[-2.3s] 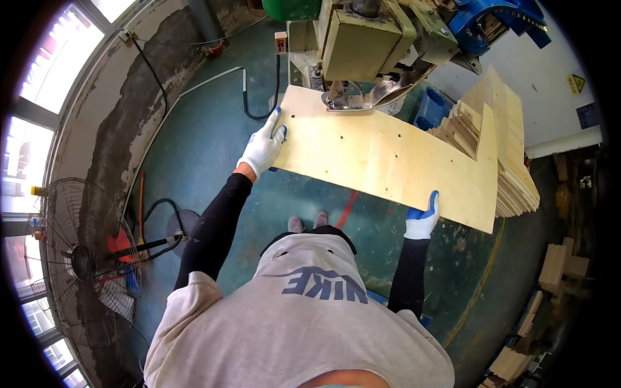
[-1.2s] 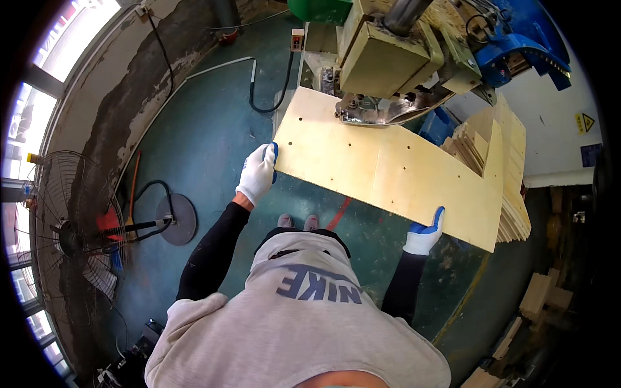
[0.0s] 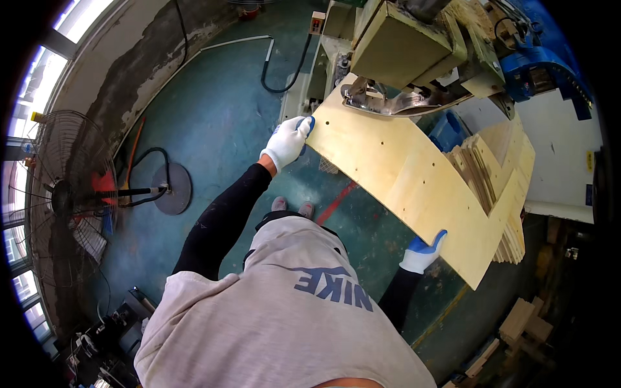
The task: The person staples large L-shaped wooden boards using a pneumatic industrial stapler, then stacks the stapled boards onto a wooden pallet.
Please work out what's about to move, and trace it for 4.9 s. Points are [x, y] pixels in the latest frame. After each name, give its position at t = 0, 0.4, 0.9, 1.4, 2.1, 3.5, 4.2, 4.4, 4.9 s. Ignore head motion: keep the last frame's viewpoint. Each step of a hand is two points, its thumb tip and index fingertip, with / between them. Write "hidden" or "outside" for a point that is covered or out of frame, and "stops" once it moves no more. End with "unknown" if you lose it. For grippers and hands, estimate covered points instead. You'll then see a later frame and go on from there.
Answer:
L-shaped plywood board: [422, 184] [422, 182] [421, 178] [422, 178] [420, 177] [427, 164] [431, 167] [431, 168] [350, 162]
left hand: [313, 119]/[311, 126] [304, 118]/[304, 133] [301, 122]/[302, 133] [301, 125]/[303, 133] [303, 123]/[302, 131] [319, 94]/[319, 108] [315, 99]/[316, 112] [319, 97]/[318, 111] [200, 126]/[214, 120]
right hand: [446, 234]/[443, 220] [447, 234]/[443, 218] [445, 230]/[441, 215] [445, 229]/[440, 214] [443, 230]/[439, 215] [450, 218]/[446, 204] [451, 221]/[447, 206] [452, 221]/[448, 206] [391, 221]/[384, 204]

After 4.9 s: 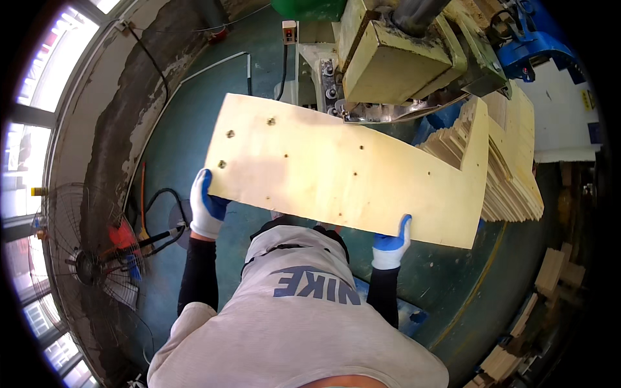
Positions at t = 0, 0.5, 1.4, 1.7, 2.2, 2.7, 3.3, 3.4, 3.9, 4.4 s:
L-shaped plywood board: [361, 175] [338, 170] [343, 159] [343, 153] [343, 160] [293, 134] [291, 130] [293, 128] [298, 129] [291, 127]
left hand: [205, 175]/[217, 164] [189, 136]/[203, 132] [208, 109]/[217, 110] [232, 139]/[250, 135] [255, 132]/[268, 130] [189, 125]/[200, 118] [217, 122]/[227, 113] [218, 122]/[228, 114] [263, 139]/[272, 132] [250, 144]/[253, 133]
right hand: [411, 219]/[400, 204] [384, 223]/[377, 204] [383, 204]/[377, 190] [383, 205]/[379, 190] [430, 241]/[426, 223] [390, 202]/[384, 187] [380, 197]/[375, 183] [380, 196]/[375, 182] [382, 202]/[374, 187] [438, 176]/[429, 170]

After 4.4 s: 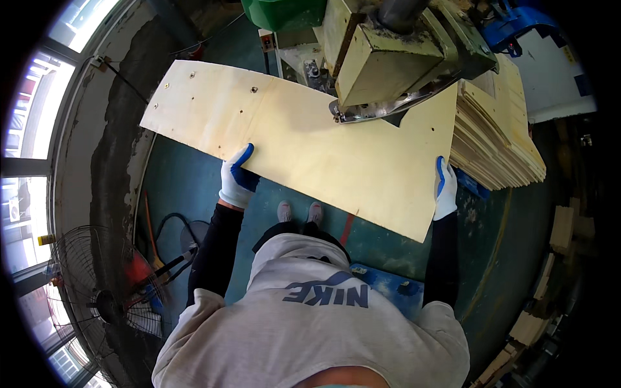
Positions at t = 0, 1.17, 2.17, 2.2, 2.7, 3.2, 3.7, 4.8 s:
L-shaped plywood board: [291, 136] [240, 137] [234, 132] [234, 132] [156, 162] [169, 152] [171, 144] [173, 142]
left hand: [253, 158]/[253, 148] [194, 144]/[188, 132] [207, 148]/[199, 134] [212, 152]/[202, 138] [137, 165]/[140, 156] [147, 159]/[148, 150] [148, 150]/[150, 142] [147, 145]/[148, 136]
right hand: [441, 161]/[431, 155] [354, 147]/[352, 142] [352, 155]/[354, 147] [353, 154]/[355, 146] [298, 153]/[299, 144] [315, 138]/[312, 133] stops

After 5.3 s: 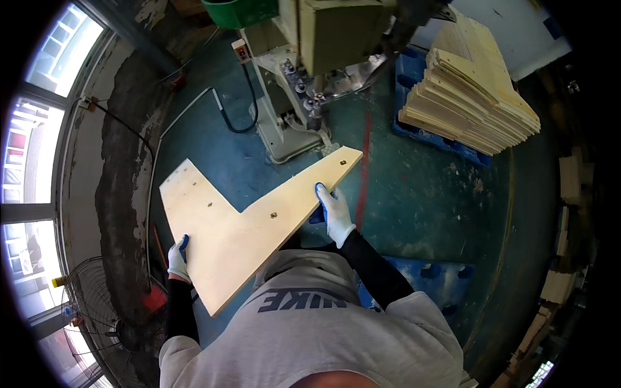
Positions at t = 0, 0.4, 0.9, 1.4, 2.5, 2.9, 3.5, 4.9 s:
L-shaped plywood board: [210, 229] [417, 206] [520, 134] [514, 98] [495, 61] stops
left hand: [186, 236]/[192, 236] [392, 196]/[391, 192] [509, 136]/[506, 124] [488, 78]/[483, 73] [443, 121]/[432, 120] [413, 183]/[403, 188] [358, 191]/[349, 195] [342, 237]/[342, 237]
right hand: [318, 185]/[314, 185] [512, 246]/[507, 238] [520, 179]/[529, 177] [526, 111]/[532, 113] [473, 33]/[470, 27] [467, 6]/outside outside outside

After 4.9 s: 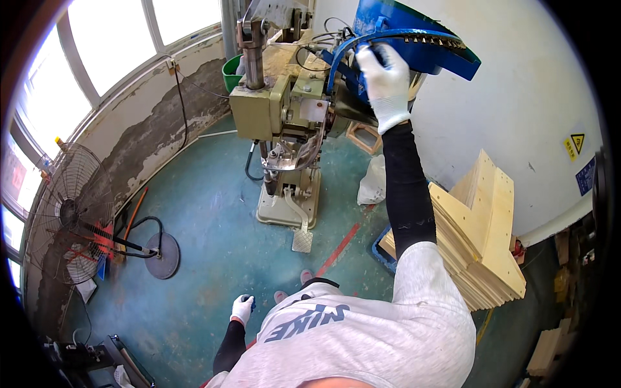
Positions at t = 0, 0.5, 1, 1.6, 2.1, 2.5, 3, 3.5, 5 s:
L-shaped plywood board: hidden hidden hidden hidden hidden hidden outside outside [292, 329]
left hand: [252, 297]/[253, 297] [253, 298]/[254, 299] [257, 308]/[257, 309] [287, 322]/[284, 322] outside outside outside outside [225, 293]/[229, 278]
right hand: [363, 47]/[359, 53] [376, 42]/[372, 49] [368, 55]/[368, 55] [270, 234]/[264, 234] outside outside outside outside [402, 344]/[397, 327]

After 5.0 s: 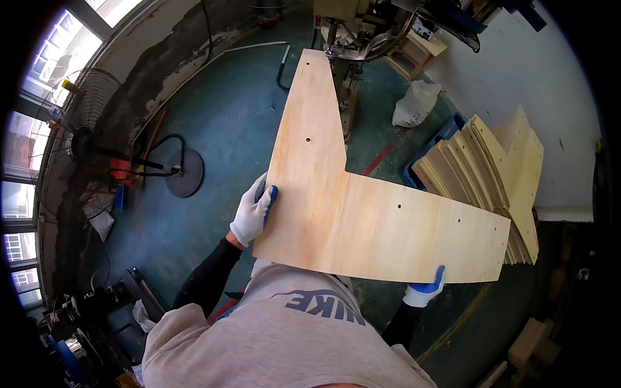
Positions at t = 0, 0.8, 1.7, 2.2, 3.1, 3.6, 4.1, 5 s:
L-shaped plywood board: [364, 225] [374, 203] [377, 170] [371, 113] [374, 103] [283, 68] [279, 60] [281, 53]
left hand: [274, 187]/[276, 173] [308, 140]/[303, 117] [306, 103]/[301, 90] [309, 68]/[309, 60] [299, 104]/[293, 87] [215, 88]/[214, 75] [224, 73]/[224, 62] [237, 67]/[236, 55]
right hand: [444, 266]/[440, 248] [451, 255]/[443, 242] [451, 229]/[445, 217] [455, 183]/[446, 173] [453, 177]/[444, 168] [390, 144]/[384, 136] [387, 146]/[380, 138] [390, 129]/[387, 123]

